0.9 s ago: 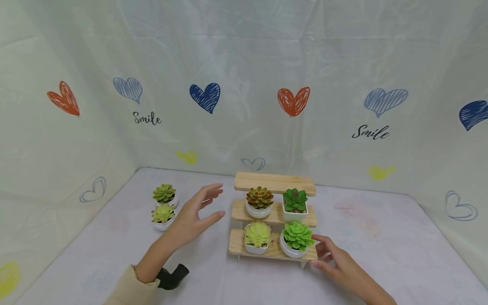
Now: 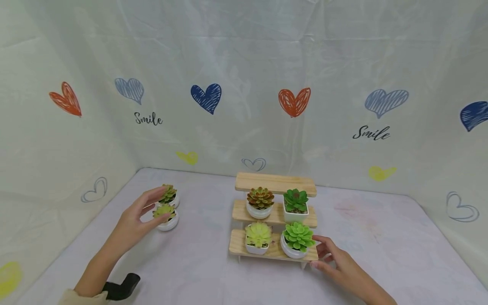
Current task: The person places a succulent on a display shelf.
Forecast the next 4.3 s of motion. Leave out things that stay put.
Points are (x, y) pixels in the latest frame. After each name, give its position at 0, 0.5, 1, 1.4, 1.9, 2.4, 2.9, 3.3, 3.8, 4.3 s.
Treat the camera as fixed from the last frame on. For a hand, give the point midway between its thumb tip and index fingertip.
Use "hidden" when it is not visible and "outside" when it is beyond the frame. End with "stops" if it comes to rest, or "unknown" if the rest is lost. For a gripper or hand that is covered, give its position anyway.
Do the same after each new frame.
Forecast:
pale yellow-green succulent in round white pot: (165, 217) (165, 217) (165, 217) (166, 217) (167, 217) (167, 217) (170, 217) (178, 215) (198, 195) (223, 183)
left hand: (164, 203) (157, 211) (159, 217) (161, 218) (162, 218) (163, 218) (167, 219) (174, 215) (196, 196) (221, 182)

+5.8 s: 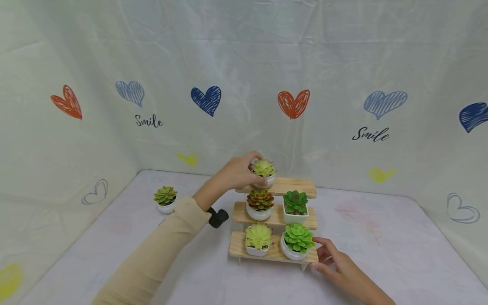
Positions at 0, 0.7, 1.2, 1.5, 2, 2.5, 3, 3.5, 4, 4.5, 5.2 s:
pale yellow-green succulent in round white pot: (263, 174) (282, 175) (292, 176) stops
left hand: (264, 172) (283, 176) (292, 176) (295, 175) (291, 171) (263, 173) (207, 174) (171, 180) (156, 187) (159, 194) (162, 197)

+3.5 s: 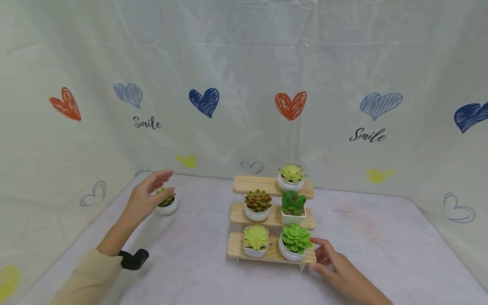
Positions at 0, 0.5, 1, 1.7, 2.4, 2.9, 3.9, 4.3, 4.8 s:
olive-green succulent in round white pot: (166, 202) (166, 202) (166, 202) (165, 201) (165, 201) (165, 201) (184, 190) (197, 184) (212, 178)
left hand: (169, 181) (154, 189) (157, 195) (160, 199) (160, 200) (160, 200) (182, 188) (194, 183) (209, 177)

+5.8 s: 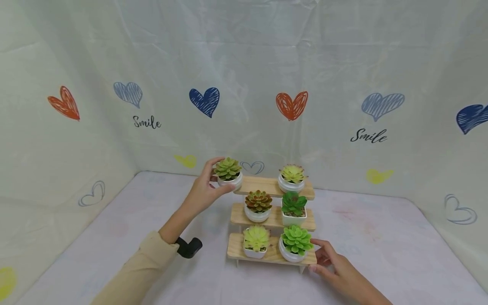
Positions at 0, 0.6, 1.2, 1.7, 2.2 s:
olive-green succulent in round white pot: (229, 174) (242, 173) (252, 171) (258, 172) (259, 173)
left hand: (226, 172) (240, 171) (252, 169) (258, 170) (256, 166)

